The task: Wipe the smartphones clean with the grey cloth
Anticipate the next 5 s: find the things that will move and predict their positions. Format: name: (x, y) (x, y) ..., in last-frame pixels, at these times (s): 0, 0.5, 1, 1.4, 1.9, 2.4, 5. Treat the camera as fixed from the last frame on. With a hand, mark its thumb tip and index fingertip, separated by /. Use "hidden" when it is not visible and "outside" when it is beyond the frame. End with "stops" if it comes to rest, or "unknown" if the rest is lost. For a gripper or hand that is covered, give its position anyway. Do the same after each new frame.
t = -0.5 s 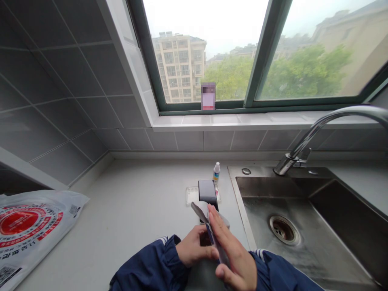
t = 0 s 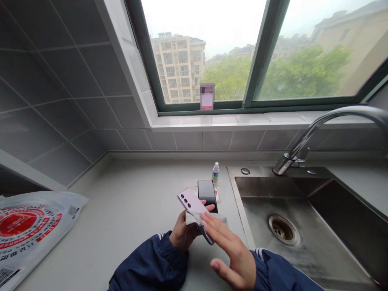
lavender smartphone: (198, 214) (199, 214) (205, 222) (208, 231) (200, 216) (198, 212) hidden
grey cloth: (204, 219) (204, 223) (203, 214) (205, 214) (206, 220) (201, 227) (211, 225)
left hand: (194, 216)/(205, 203) (199, 217)/(206, 204) (205, 235)/(212, 210) (214, 251)/(224, 230) (196, 220)/(208, 205) (192, 214)/(205, 202) unknown
right hand: (214, 265)/(203, 225) (210, 266)/(201, 227) (214, 267)/(204, 222) (216, 277)/(207, 219) (212, 265)/(203, 224) (212, 262)/(202, 229) (221, 259)/(210, 219)

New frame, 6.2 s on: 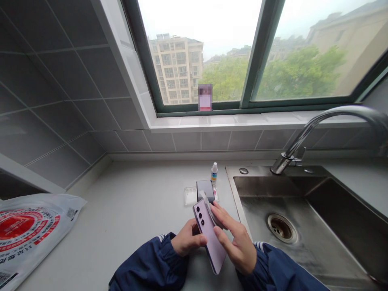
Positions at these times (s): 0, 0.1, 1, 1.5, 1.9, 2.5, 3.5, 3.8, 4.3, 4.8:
lavender smartphone: (210, 235) (210, 235) (203, 223) (208, 232) (203, 227) (194, 210) (193, 211) (188, 205) (194, 212) (200, 221)
grey cloth: (210, 209) (211, 207) (211, 215) (212, 213) (211, 213) (210, 214) (218, 223) (211, 219) (206, 214) (211, 211)
left hand: (207, 240)/(218, 223) (206, 241)/(219, 225) (197, 228)/(201, 200) (207, 245)/(213, 210) (200, 237)/(203, 201) (188, 208)/(191, 193) (188, 212)/(191, 193) (182, 204)/(184, 191) (193, 213)/(191, 197) (203, 231)/(196, 202)
right hand: (216, 229)/(211, 208) (218, 227)/(211, 208) (216, 230)/(208, 213) (217, 229)/(212, 207) (217, 227)/(211, 208) (216, 229)/(207, 215) (221, 215)/(212, 210) (215, 225)/(209, 211) (213, 240)/(203, 234) (211, 238)/(205, 224)

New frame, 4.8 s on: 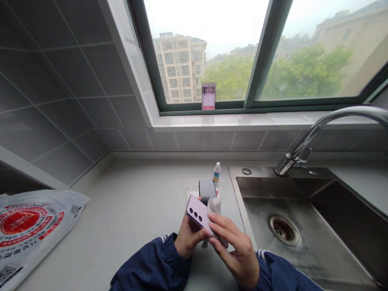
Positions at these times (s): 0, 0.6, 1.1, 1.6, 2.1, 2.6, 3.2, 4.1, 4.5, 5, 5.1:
lavender smartphone: (204, 221) (203, 218) (198, 216) (199, 217) (211, 230) (210, 231) (208, 213) (211, 212) (195, 207) (187, 197) (188, 198)
grey cloth: (215, 212) (214, 212) (210, 217) (211, 216) (211, 224) (211, 224) (218, 221) (230, 213) (220, 222) (219, 225) (219, 225)
left hand: (206, 232)/(199, 201) (201, 221)/(200, 201) (189, 208)/(199, 198) (190, 209)/(201, 198) (208, 234)/(215, 213) (210, 231)/(213, 211) (198, 211)/(200, 200) (205, 212)/(208, 210) (190, 198)/(193, 195) (187, 197)/(183, 187) (187, 198)/(183, 188)
right hand: (214, 239)/(208, 224) (213, 237)/(207, 223) (213, 246)/(207, 232) (214, 247)/(206, 231) (219, 269)/(207, 219) (214, 257)/(206, 220) (220, 232)/(212, 213) (225, 214)/(220, 205) (223, 217)/(217, 211) stops

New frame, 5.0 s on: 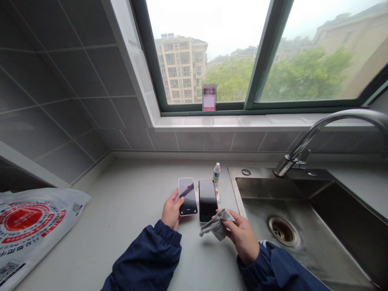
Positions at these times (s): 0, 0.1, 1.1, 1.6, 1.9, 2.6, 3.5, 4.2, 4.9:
black smartphone: (208, 200) (208, 200) (208, 200) (208, 200) (208, 201) (211, 201) (202, 210) (208, 221) (212, 227)
grey cloth: (218, 224) (218, 224) (218, 225) (229, 232) (228, 235) (226, 237) (225, 254) (237, 208) (218, 212)
left hand: (187, 197)/(183, 187) (187, 197)/(183, 187) (198, 213)/(179, 185) (196, 220)/(179, 184) (198, 220)/(180, 184) (201, 222)/(180, 184) (190, 204)/(214, 209) (199, 209)/(223, 223) (205, 211)/(228, 229)
right hand: (222, 217)/(217, 212) (222, 216)/(217, 212) (221, 217)/(217, 213) (223, 213)/(220, 208) (219, 218)/(214, 211) (219, 217)/(214, 214) (213, 233)/(207, 232) (245, 192)/(236, 191) (222, 220)/(214, 206)

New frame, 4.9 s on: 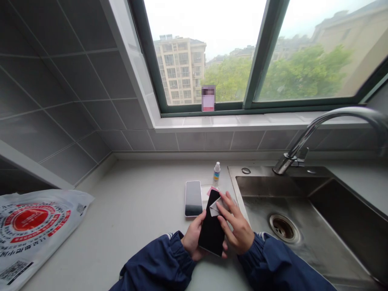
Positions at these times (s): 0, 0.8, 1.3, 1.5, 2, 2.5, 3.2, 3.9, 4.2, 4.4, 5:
grey cloth: (218, 209) (210, 215) (206, 222) (210, 214) (211, 213) (214, 209) (212, 210) (212, 210) (211, 212) (208, 216) (214, 209)
left hand: (206, 209)/(229, 225) (200, 206)/(225, 212) (200, 204)/(223, 210) (199, 206)/(228, 219) (201, 207)/(227, 216) (200, 205)/(230, 231) (199, 205)/(226, 232) (201, 204)/(227, 227) (200, 204)/(226, 213) (200, 204)/(225, 212) (201, 205)/(229, 230)
right hand: (223, 217)/(215, 203) (215, 238)/(205, 218) (207, 253)/(200, 222) (213, 234)/(206, 212) (214, 233)/(207, 212) (218, 225)/(210, 206) (217, 225)/(209, 207) (216, 223)/(209, 206) (213, 232)/(205, 213) (212, 238)/(202, 218) (217, 223)/(209, 205)

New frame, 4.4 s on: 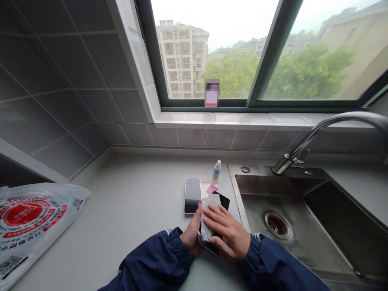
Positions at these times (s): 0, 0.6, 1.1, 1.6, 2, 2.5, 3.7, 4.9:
black smartphone: (215, 222) (215, 225) (214, 224) (214, 219) (218, 228) (216, 226) (209, 217) (210, 215)
grey cloth: (209, 216) (215, 209) (214, 210) (205, 227) (217, 210) (218, 204) (209, 224) (212, 214)
left hand: (201, 203)/(226, 212) (202, 204)/(230, 231) (201, 203)/(229, 222) (197, 202)/(220, 214) (201, 207)/(232, 238) (201, 206)/(232, 228) (193, 201)/(221, 208) (195, 203)/(219, 203)
right hand: (213, 238)/(204, 218) (218, 222)/(211, 205) (218, 224)/(211, 205) (207, 261)/(197, 239) (218, 223)/(212, 205) (224, 213)/(220, 197) (209, 261)/(199, 239) (222, 221)/(214, 206)

